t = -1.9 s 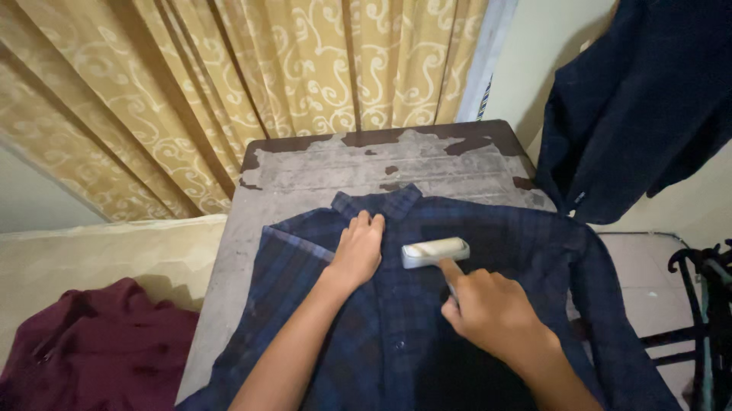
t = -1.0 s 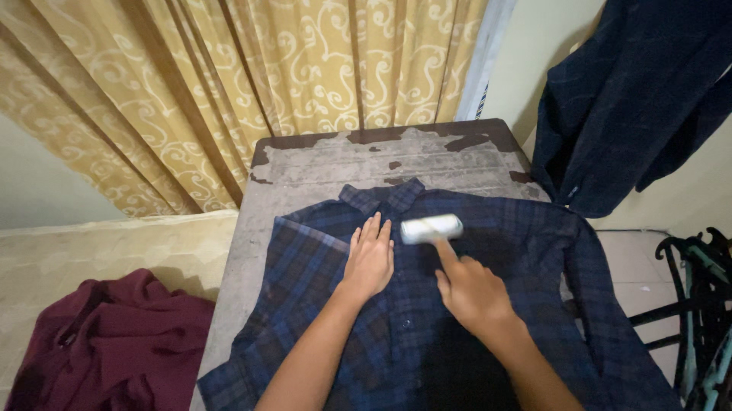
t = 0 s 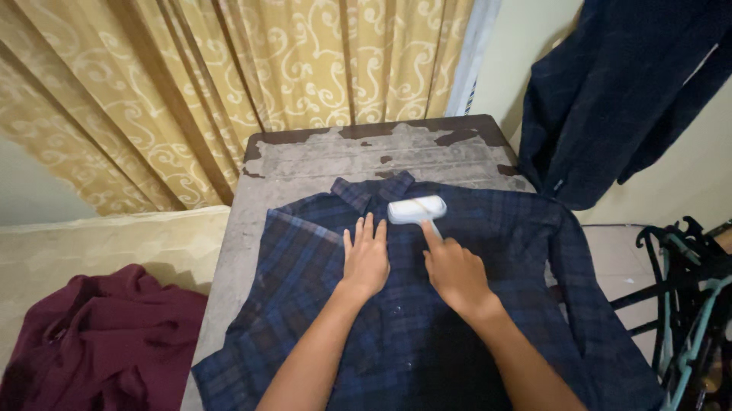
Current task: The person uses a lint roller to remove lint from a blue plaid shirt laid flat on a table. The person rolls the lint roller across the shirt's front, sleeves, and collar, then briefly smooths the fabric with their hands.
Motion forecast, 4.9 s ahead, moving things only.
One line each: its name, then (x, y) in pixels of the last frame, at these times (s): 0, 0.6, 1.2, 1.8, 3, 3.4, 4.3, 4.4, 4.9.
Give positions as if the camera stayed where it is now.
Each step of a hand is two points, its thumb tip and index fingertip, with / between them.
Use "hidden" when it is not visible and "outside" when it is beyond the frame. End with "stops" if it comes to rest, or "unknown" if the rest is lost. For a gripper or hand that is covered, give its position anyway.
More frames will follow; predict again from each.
white lint roller with grey handle: (419, 212) (429, 237) (429, 225) (424, 198) (444, 209) (448, 214) (456, 220) (463, 231) (461, 209)
left hand: (382, 248)/(381, 219) (389, 245)/(386, 223) (392, 246)/(390, 225) (398, 249)/(394, 227) (412, 248)/(400, 224) (413, 249)/(403, 226) (419, 252)/(412, 229) (421, 254)/(414, 228) (432, 260)/(426, 233)
right hand: (426, 255)/(427, 221) (438, 283)/(439, 245) (440, 270)/(440, 232) (433, 241)/(434, 207) (462, 247)/(472, 216) (469, 255)/(472, 226) (469, 246)/(477, 230) (475, 253)/(484, 237) (472, 249)/(482, 230)

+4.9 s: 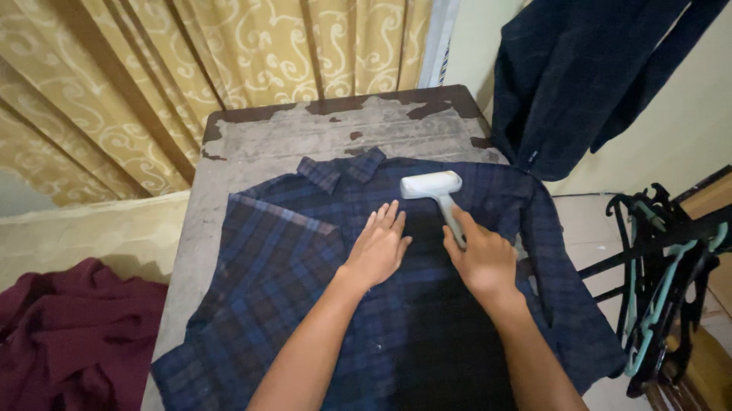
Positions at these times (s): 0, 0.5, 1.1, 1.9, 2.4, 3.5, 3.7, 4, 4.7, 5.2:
white lint roller with grey handle: (433, 187) (440, 194) (439, 184) (441, 182) (451, 213) (452, 218) (443, 190) (433, 168) (430, 164) (428, 175)
left hand: (408, 240)/(401, 214) (410, 240)/(402, 213) (408, 241)/(401, 213) (409, 241)/(402, 213) (409, 241)/(401, 214) (412, 244)/(403, 214) (412, 243)/(400, 212) (410, 237)/(392, 207) (406, 235)/(386, 206) (406, 234)/(385, 206)
right hand: (445, 227)/(455, 208) (452, 228)/(461, 209) (445, 224)/(456, 204) (447, 224)/(457, 204) (457, 246)/(469, 228) (465, 279)/(474, 248) (455, 241)/(462, 210) (439, 211)/(447, 185) (439, 202)/(447, 176) (434, 200)/(441, 178)

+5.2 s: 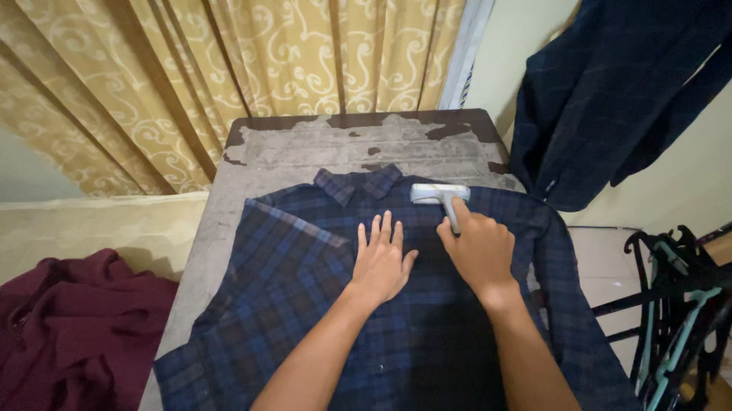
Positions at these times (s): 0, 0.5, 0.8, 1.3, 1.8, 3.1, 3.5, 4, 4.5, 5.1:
white lint roller with grey handle: (441, 195) (439, 189) (430, 180) (423, 192) (418, 204) (404, 208) (399, 195) (405, 222) (397, 205) (410, 239)
left hand: (415, 253)/(396, 222) (415, 253)/(396, 223) (415, 253)/(396, 222) (407, 249)/(394, 223) (390, 237)/(374, 220) (382, 239)/(366, 213) (364, 240)/(363, 211) stops
right hand: (446, 221)/(454, 199) (442, 221)/(451, 198) (433, 220)/(441, 194) (429, 225)/(435, 202) (425, 230)/(432, 211) (413, 245)/(417, 219) (413, 244)/(418, 209) (422, 259)/(421, 231) (417, 246)/(420, 215) (423, 292)/(425, 244)

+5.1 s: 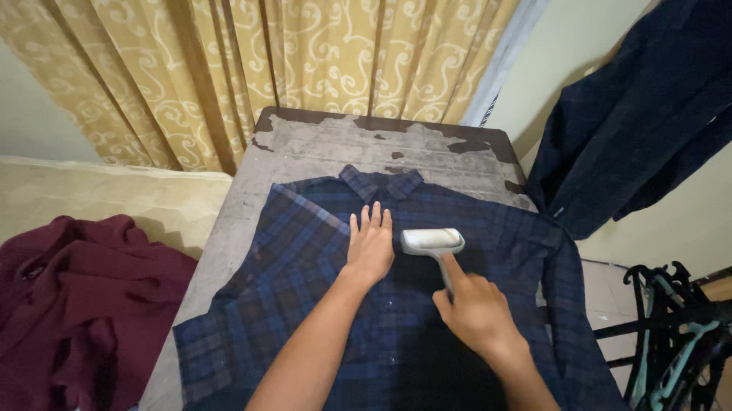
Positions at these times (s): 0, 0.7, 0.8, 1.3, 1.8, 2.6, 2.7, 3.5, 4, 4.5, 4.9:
white lint roller with grey handle: (433, 242) (438, 265) (438, 265) (435, 248) (438, 263) (438, 273) (439, 281) (439, 295) (442, 308) (445, 336) (439, 295)
left hand: (384, 243)/(385, 209) (388, 242)/(390, 212) (388, 240)/(390, 212) (385, 242)/(390, 212) (394, 239)/(392, 216) (394, 292)/(394, 261) (395, 292)/(394, 260) (390, 318)/(391, 280) stops
right hand: (440, 293)/(447, 249) (444, 308)/(447, 266) (442, 307)/(446, 270) (433, 290)/(438, 254) (434, 313)/(443, 273) (431, 327)/(442, 286) (431, 340)/(442, 297) (431, 356)/(444, 311) (439, 369)/(448, 318) outside/(452, 352) (434, 355)/(443, 307)

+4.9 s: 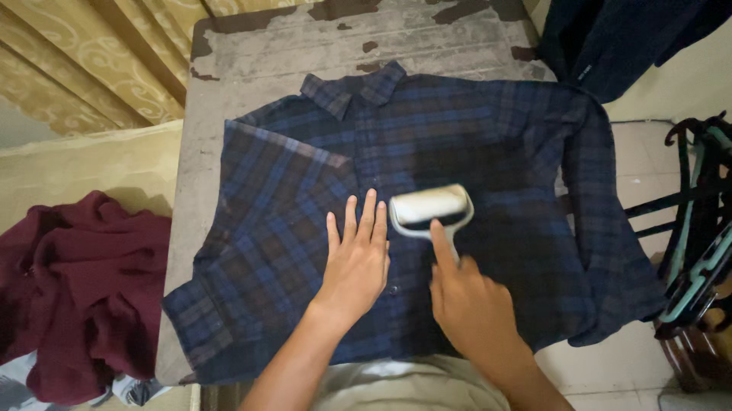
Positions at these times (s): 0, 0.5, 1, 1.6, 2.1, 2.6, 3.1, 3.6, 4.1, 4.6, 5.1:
white lint roller with grey handle: (431, 210) (444, 253) (437, 233) (442, 256) (483, 303) (433, 309) (477, 300) (495, 296) (442, 305) (458, 300) (521, 297)
left hand: (385, 245)/(379, 205) (384, 245)/(379, 205) (383, 246)/(378, 205) (384, 245)/(379, 205) (403, 294)/(398, 251) (400, 308)/(393, 264) stops
right hand: (434, 273)/(438, 222) (451, 328)/(454, 270) (440, 305)/(446, 251) (450, 330)/(455, 275) (558, 327)/(535, 294) (518, 312)/(478, 290) (567, 308)/(523, 283) (583, 314)/(541, 278) (521, 308)/(482, 284) (543, 309)/(504, 276) (606, 313)/(574, 279)

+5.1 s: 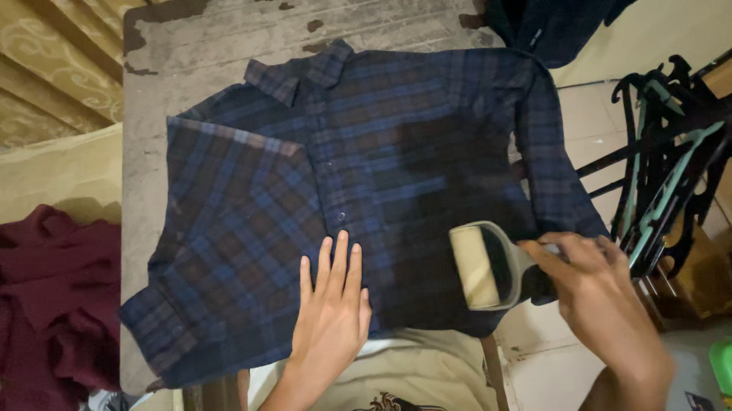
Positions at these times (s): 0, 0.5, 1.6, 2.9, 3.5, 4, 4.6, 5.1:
white lint roller with grey handle: (483, 266) (399, 291) (484, 261) (529, 258) (519, 207) (517, 199) (522, 235) (507, 162)
left hand: (364, 294)/(354, 249) (365, 295)/(352, 250) (364, 295)/(355, 249) (481, 290)/(468, 238) (480, 292)/(467, 238) (480, 291)/(467, 236) (479, 290)/(467, 237) (479, 290)/(472, 240)
right hand: (563, 273)/(531, 243) (487, 286)/(437, 259) (577, 275)/(530, 238) (568, 323)/(583, 288) (527, 264)/(538, 228) (521, 248)/(534, 213) (531, 289)/(541, 247) (508, 206)/(521, 174)

